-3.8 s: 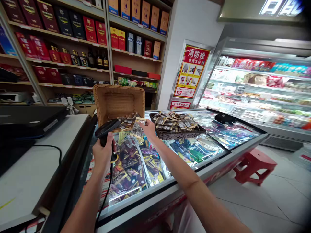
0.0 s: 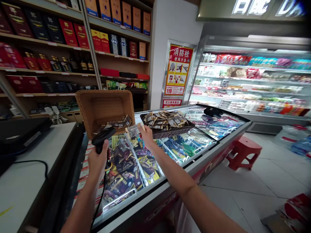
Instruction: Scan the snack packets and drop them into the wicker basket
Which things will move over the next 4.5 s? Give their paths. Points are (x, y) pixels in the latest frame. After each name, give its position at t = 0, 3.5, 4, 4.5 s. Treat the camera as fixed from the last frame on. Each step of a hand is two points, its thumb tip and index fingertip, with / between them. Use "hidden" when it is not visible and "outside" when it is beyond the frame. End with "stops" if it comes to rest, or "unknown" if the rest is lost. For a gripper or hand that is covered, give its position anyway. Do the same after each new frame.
black handheld barcode scanner: (103, 137) hidden hidden (114, 133)
small gold-edged snack packet: hidden hidden (103, 132) (137, 128)
right hand: (138, 126)/(139, 130) (163, 107)/(164, 105) (101, 136)/(107, 128) (138, 121)/(140, 123)

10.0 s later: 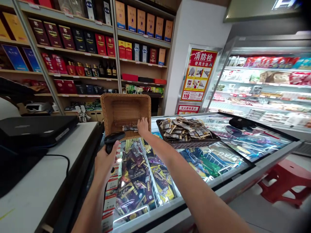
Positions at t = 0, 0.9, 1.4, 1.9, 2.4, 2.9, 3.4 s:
black handheld barcode scanner: hidden (131, 140) (162, 153) (167, 161) (172, 165) (139, 143) (124, 134)
small gold-edged snack packet: hidden (161, 133) (179, 150) (183, 148) (184, 149) (210, 122) hidden
right hand: (140, 128)/(138, 122) (161, 133)/(163, 136) (178, 145)/(179, 143) (184, 144)/(186, 145) (186, 144)/(188, 145) (209, 124)/(213, 123) (189, 118)/(196, 115)

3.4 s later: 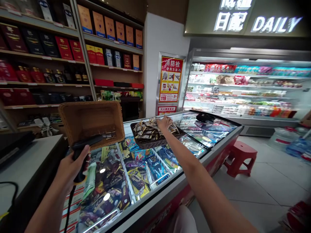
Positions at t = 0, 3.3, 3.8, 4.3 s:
black handheld barcode scanner: (85, 146) (75, 157) (79, 156) hidden
small gold-edged snack packet: hidden (97, 138) (99, 142) (119, 144)
left hand: (95, 148)/(88, 156) (81, 158)/(83, 166) (85, 159)/(89, 165) unknown
right hand: (159, 120)/(164, 117) (106, 135)/(107, 134) (98, 144)/(103, 138) (120, 138)/(122, 139)

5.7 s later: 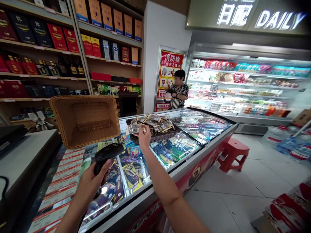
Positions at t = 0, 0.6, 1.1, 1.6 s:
black handheld barcode scanner: (107, 155) (94, 161) (70, 183) (66, 191)
left hand: (112, 160)/(106, 173) (97, 166)/(93, 180) (75, 185)/(78, 194) (69, 193)/(76, 203)
right hand: (142, 128)/(141, 125) (153, 120)/(154, 121) (112, 128)/(118, 121) (113, 126)/(114, 122)

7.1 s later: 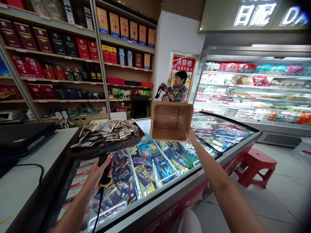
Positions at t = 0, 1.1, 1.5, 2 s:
black handheld barcode scanner: (104, 162) (106, 160) (107, 162) (120, 156)
small gold-edged snack packet: hidden (127, 131) (133, 130) (144, 141)
left hand: (113, 156)/(110, 161) (111, 155)/(110, 162) (113, 154)/(112, 162) (122, 161)/(119, 168)
right hand: (187, 131)/(190, 130) (124, 133)/(129, 133) (136, 131)/(138, 131) (146, 135)/(149, 138)

